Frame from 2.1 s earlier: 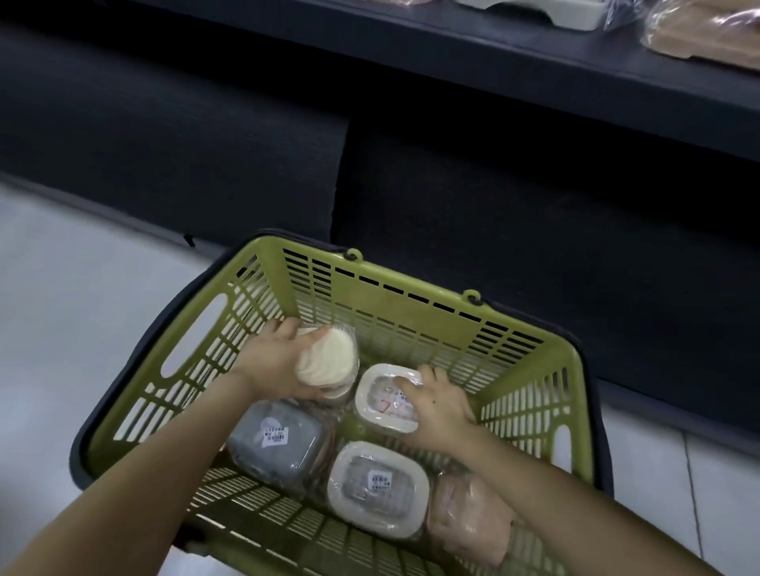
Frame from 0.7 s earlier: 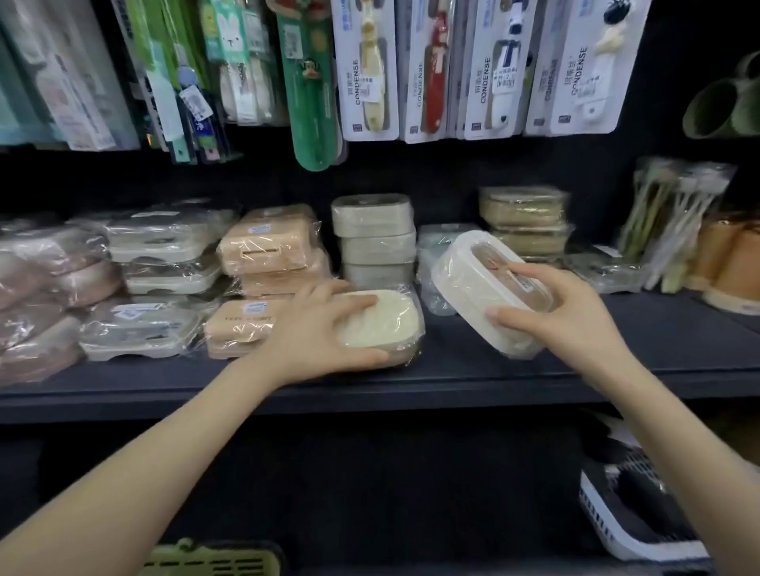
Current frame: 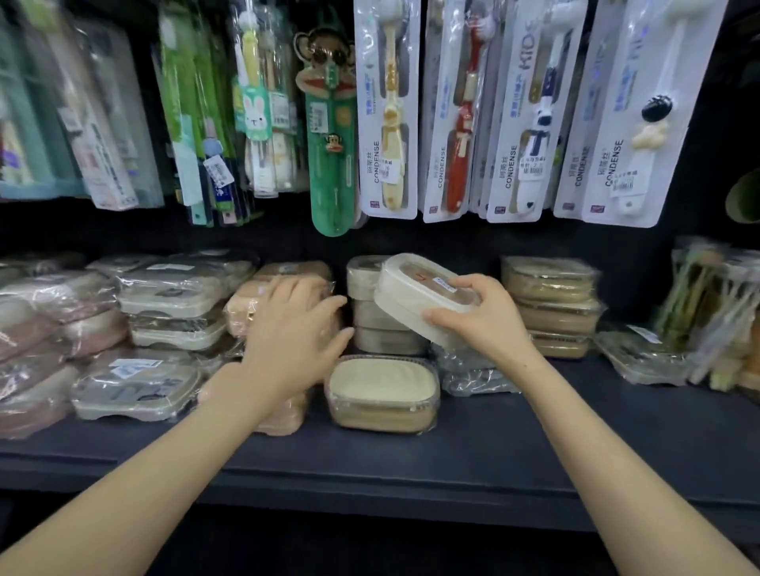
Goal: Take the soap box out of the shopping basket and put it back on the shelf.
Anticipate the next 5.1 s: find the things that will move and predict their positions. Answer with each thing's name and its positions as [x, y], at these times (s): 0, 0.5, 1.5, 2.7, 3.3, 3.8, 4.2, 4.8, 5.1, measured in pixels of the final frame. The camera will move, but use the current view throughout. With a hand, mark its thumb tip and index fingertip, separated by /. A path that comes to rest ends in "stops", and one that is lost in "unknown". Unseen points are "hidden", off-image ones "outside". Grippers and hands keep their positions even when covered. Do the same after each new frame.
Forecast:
tan soap box with cream lid: [382, 393] [382, 393] [382, 393] [531, 428] [562, 276] [568, 270] [636, 286] [566, 259] [572, 254]
white soap box with clear lid: [425, 299] [379, 268] [380, 252] stops
left hand: [350, 327]/[336, 305] [309, 305]/[300, 299] [307, 301]/[302, 298] [409, 324]/[390, 315] [522, 341]/[496, 326] [511, 294]/[480, 282] [539, 285]/[504, 268] [532, 328]/[490, 309] [522, 329]/[486, 319]
right hand: [424, 310]/[443, 281] [379, 283]/[389, 253] [391, 249]/[434, 241] [539, 476]/[516, 394] [562, 305]/[572, 260] [574, 293]/[579, 251] [632, 310]/[649, 271] [576, 276]/[576, 238] [588, 254]/[630, 229]

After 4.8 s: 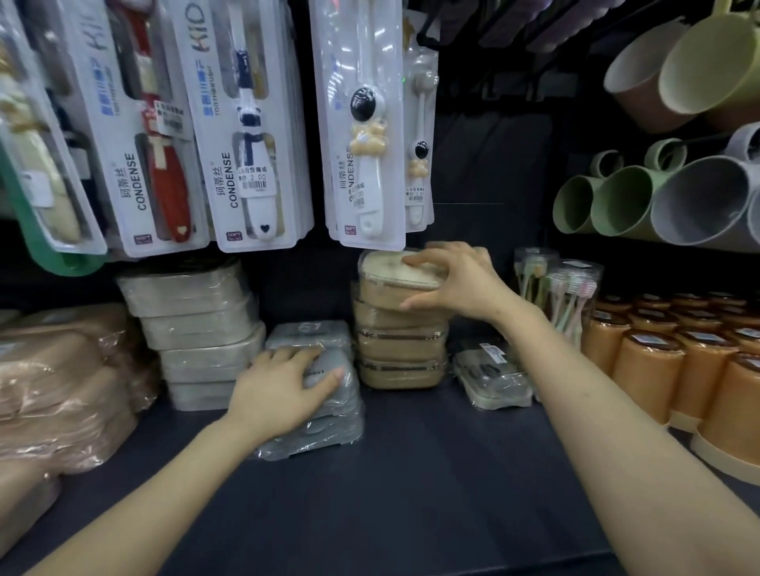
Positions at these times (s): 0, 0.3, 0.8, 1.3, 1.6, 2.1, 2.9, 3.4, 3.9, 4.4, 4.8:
white soap box with clear lid: hidden hidden hidden hidden outside outside hidden outside outside outside [355, 507]
gray-blue soap box: hidden hidden hidden hidden hidden hidden hidden hidden hidden outside [144, 519]
left hand: [340, 371]/[323, 344] [337, 370]/[318, 357] [337, 375]/[316, 372] [250, 424]/[241, 413] outside unknown
right hand: [396, 302]/[402, 258] [411, 275]/[455, 245] [396, 275]/[451, 252] [313, 428]/[327, 415] outside unknown

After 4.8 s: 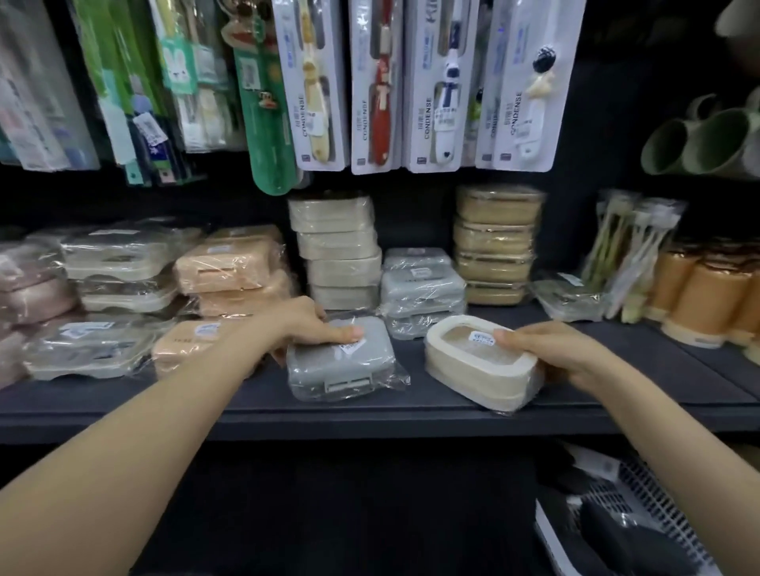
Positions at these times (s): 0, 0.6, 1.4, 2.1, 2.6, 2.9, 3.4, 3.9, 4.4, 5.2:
white soap box with clear lid: [482, 361] [476, 354] [306, 345] [334, 311] stops
gray-blue soap box: [341, 357] [355, 357] [155, 319] [203, 321] [307, 346] [429, 362] [436, 249] [405, 250] [410, 245] [419, 245]
left hand: [366, 332]/[325, 332] [370, 389]/[351, 316] [152, 357]/[165, 268] [206, 360]/[213, 275] [310, 388]/[313, 297] [440, 401]/[421, 314] [372, 332]/[359, 316] stops
right hand: [490, 335]/[497, 353] [477, 397]/[477, 336] [313, 364]/[312, 322] [338, 316]/[326, 294] [314, 405]/[306, 307] [441, 407]/[434, 329] [445, 270]/[456, 231] [410, 264]/[412, 230] [428, 254]/[418, 225] [398, 297]/[404, 289]

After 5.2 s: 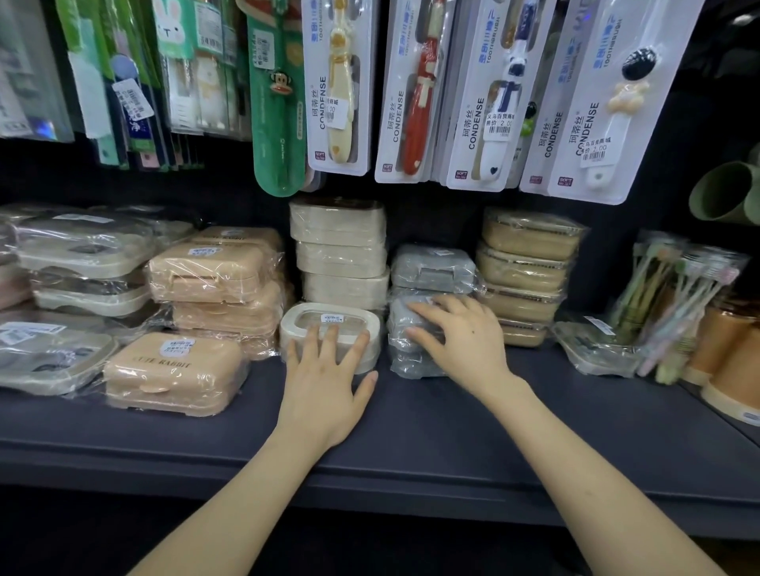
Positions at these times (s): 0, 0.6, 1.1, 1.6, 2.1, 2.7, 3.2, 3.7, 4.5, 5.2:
peach soap box: hidden hidden outside outside outside outside outside outside [413, 411] [393, 411]
left hand: [371, 373]/[357, 344] [345, 392]/[337, 355] outside outside outside outside outside outside [375, 404]/[365, 358] [190, 400]/[178, 379]
right hand: [408, 330]/[414, 319] [395, 337]/[415, 315] outside outside outside outside outside [139, 521]/[101, 559] [434, 448]/[421, 403] [410, 444]/[412, 386]

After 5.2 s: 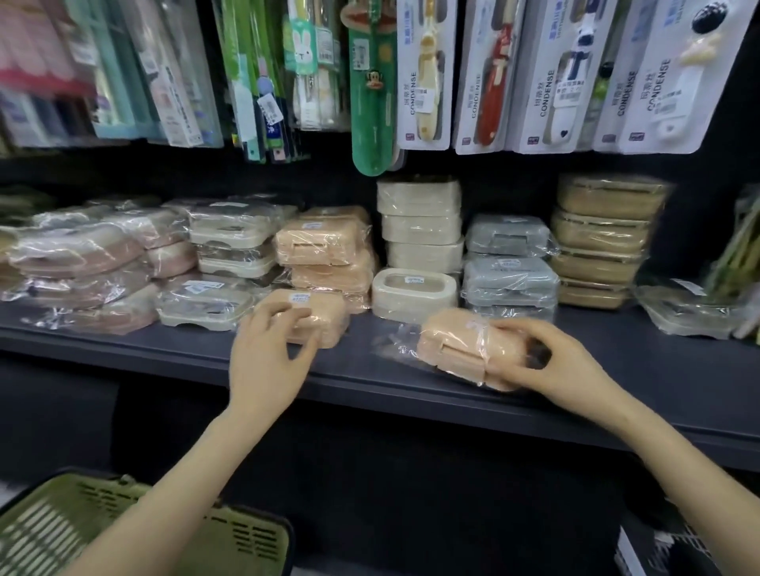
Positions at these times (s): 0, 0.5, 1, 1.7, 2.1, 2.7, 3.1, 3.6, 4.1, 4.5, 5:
peach soap box: [470, 347] [295, 286] stops
pink soap box with cartoon lid: outside outside outside outside outside outside outside outside outside [87, 559] [82, 292]
left hand: [316, 331]/[305, 318] [252, 303]/[242, 276] [280, 308]/[268, 286] outside outside outside outside outside outside outside outside
right hand: [486, 372]/[487, 326] [302, 301]/[313, 266] [297, 307]/[316, 266] outside/[130, 550] outside/[128, 567] outside/[118, 569] outside outside outside outside/[114, 510] [55, 344]/[93, 255]

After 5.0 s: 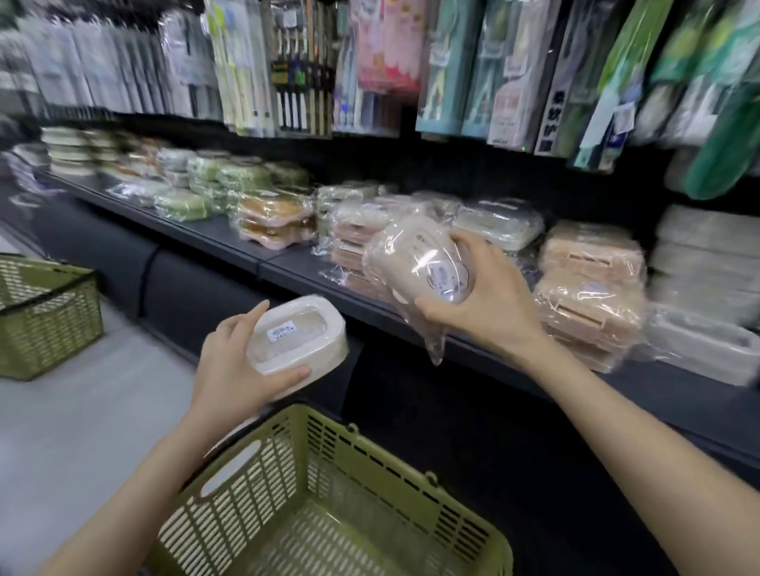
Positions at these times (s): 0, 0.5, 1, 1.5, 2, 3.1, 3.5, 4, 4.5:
white soap box with clear lid: [296, 340] [282, 276] [293, 287] [406, 329] outside [709, 312] stops
pink soap box with cartoon lid: [419, 264] [376, 183] [372, 197] [364, 197] stops
left hand: [308, 370]/[267, 300] [292, 301]/[254, 233] [306, 312]/[270, 244] [418, 370]/[401, 264] [692, 383]/[685, 346] [686, 310]/[645, 289] [757, 264]/[683, 224] outside/[703, 221] [738, 268]/[699, 212]
right hand: [415, 305]/[445, 234] [368, 187]/[380, 166] [369, 196]/[380, 171] [421, 364]/[406, 281] outside [742, 313]/outside [732, 285]/outside [733, 288]/outside [739, 291]/outside

